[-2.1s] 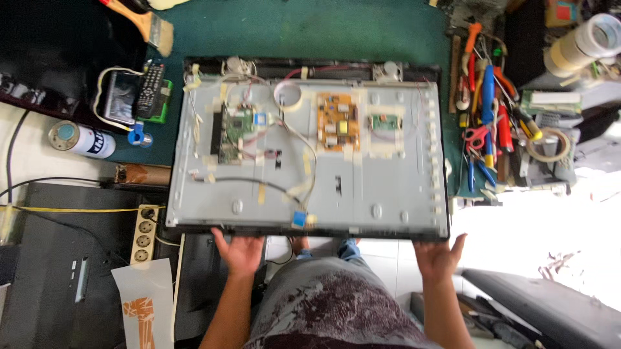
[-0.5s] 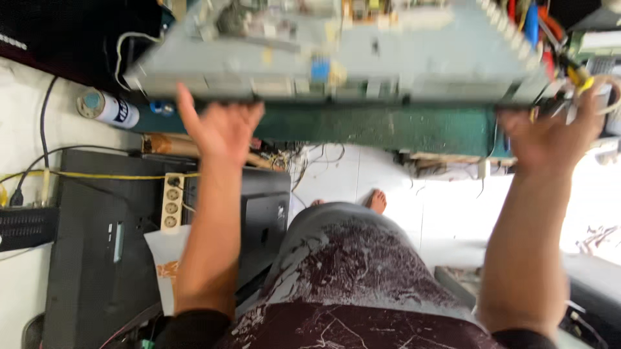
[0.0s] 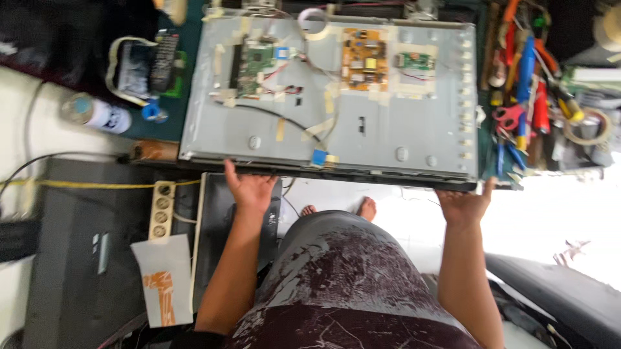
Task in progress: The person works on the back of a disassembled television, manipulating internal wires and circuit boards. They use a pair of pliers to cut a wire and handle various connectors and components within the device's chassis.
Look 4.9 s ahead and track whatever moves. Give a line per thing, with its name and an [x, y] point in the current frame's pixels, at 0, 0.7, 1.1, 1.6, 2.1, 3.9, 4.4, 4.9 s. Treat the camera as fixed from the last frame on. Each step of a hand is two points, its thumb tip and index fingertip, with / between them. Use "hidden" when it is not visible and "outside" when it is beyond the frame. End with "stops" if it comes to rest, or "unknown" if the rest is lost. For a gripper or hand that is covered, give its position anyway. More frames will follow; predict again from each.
white masking tape roll: [312, 23] [312, 23] [312, 23] [312, 23] [312, 23] outside outside outside
left hand: [226, 161]/[247, 154] [236, 158]/[256, 153] [206, 164]/[219, 171] [203, 150]/[208, 160] [293, 80]/[293, 76] [304, 39]/[311, 34] outside unknown
right hand: [495, 173]/[463, 174] [478, 167]/[453, 177] [478, 180]/[464, 191] [480, 171]/[464, 182] [465, 199]/[460, 204] unknown

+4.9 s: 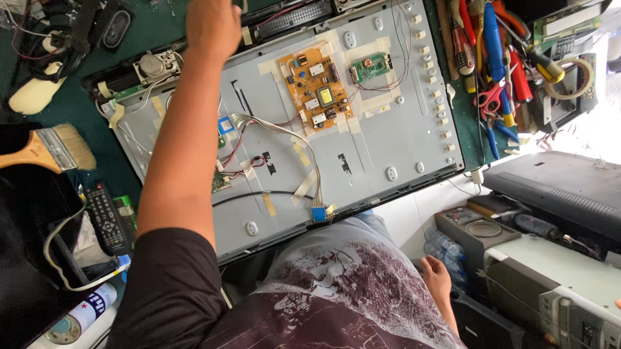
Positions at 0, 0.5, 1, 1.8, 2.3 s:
white masking tape roll: [226, 13] [217, 1] stops
blue-handled cutting pliers: [498, 134] [498, 134] [488, 131] [532, 152] [518, 140]
right hand: [422, 258]/[426, 257] [441, 229]/[445, 226] [476, 141]/[488, 132] [522, 156]/[521, 154] [527, 134]/[518, 139]

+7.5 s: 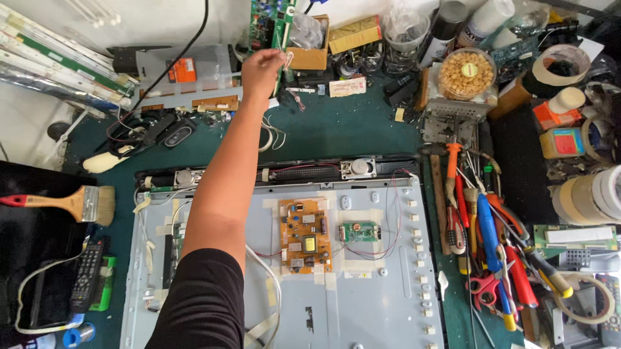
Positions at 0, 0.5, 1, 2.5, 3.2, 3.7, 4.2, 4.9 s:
short thin wire: [287, 61] [275, 80] [307, 154] outside outside outside outside outside
left hand: [283, 54]/[281, 52] [270, 57]/[270, 50] [297, 166]/[305, 166] outside outside outside outside outside

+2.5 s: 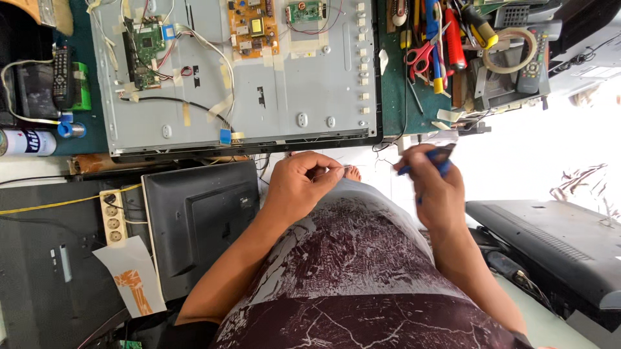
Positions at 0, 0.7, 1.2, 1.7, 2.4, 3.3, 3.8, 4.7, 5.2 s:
blue-handled cutting pliers: [433, 161] [420, 179] [389, 178] [370, 170] [365, 165] [307, 147] [223, 140] [215, 152] [210, 154]
short thin wire: [343, 168] [365, 178] [353, 183] [334, 180] [331, 178] [277, 162] [202, 153] [193, 157] [188, 161]
left hand: [338, 170]/[340, 170] [350, 179]/[350, 177] [346, 188]/[352, 184] [328, 184]/[329, 180] [323, 181]/[325, 179] [267, 167]/[271, 166] [193, 154]/[199, 152] [181, 153]/[190, 156] [176, 158]/[186, 158]
right hand: [413, 152]/[405, 151] [378, 179]/[387, 170] [362, 185]/[363, 178] [343, 179]/[346, 171] [340, 174]/[343, 166] [285, 158]/[289, 149] [208, 152]/[212, 145] [200, 159]/[207, 155] [195, 161]/[202, 158]

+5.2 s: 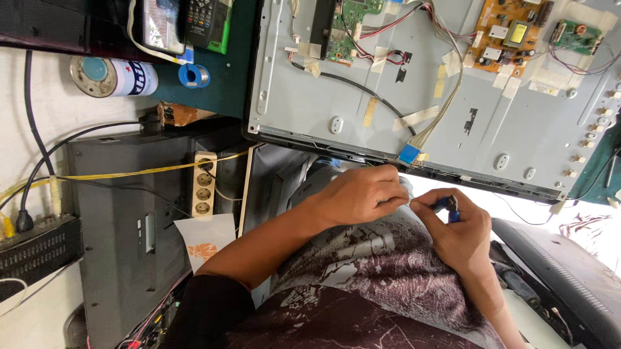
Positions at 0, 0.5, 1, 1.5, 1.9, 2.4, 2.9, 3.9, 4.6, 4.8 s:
blue-handled cutting pliers: [449, 207] [444, 213] [449, 216] [462, 228] [454, 218] [455, 217] [501, 247] [585, 287] [606, 309] [600, 305]
short thin wire: [408, 201] [402, 206] [408, 208] [416, 214] [410, 204] [417, 205] [463, 221] [584, 268] [604, 289] [606, 290]
left hand: [405, 199]/[405, 196] [400, 204]/[400, 199] [401, 207]/[402, 202] [407, 212]/[406, 207] [401, 199]/[398, 198] [407, 200]/[408, 202] [455, 215]/[455, 212] [573, 271]/[575, 259] [600, 293]/[598, 283] [604, 294]/[601, 284]
right hand: [414, 202]/[425, 201] [407, 210]/[416, 205] [414, 215]/[423, 209] [425, 220]/[436, 216] [422, 212]/[431, 208] [421, 208]/[431, 203] [462, 230]/[475, 228] [578, 291]/[585, 269] [605, 310]/[601, 291] [601, 306]/[594, 289]

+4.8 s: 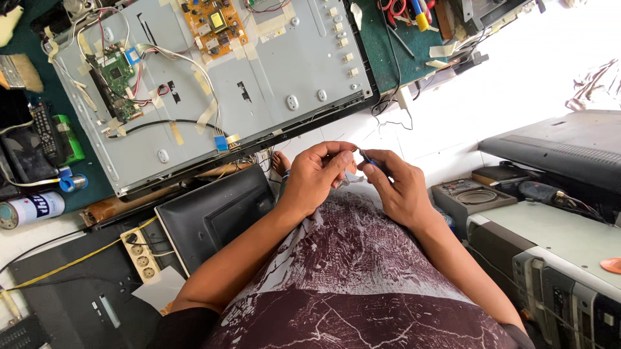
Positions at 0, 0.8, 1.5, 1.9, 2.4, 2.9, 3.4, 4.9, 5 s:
blue-handled cutting pliers: [374, 164] [376, 160] [378, 169] [287, 167] [202, 141] [247, 142] [251, 145] stops
short thin wire: [356, 149] [358, 151] [327, 175] [264, 177] [179, 157] [142, 133] [140, 126] [127, 125] [127, 124]
left hand: [350, 154]/[355, 147] [351, 156]/[354, 152] [328, 182]/[322, 167] [258, 182]/[253, 169] [162, 162]/[166, 160] [140, 138]/[143, 135] [143, 133]/[140, 127] [127, 134]/[126, 130] [127, 132]/[126, 129]
right hand: [368, 165]/[363, 154] [377, 163]/[374, 174] [363, 175]/[361, 168] [275, 185]/[271, 164] [196, 153]/[195, 142] [238, 146]/[243, 141] [244, 152]/[245, 143] stops

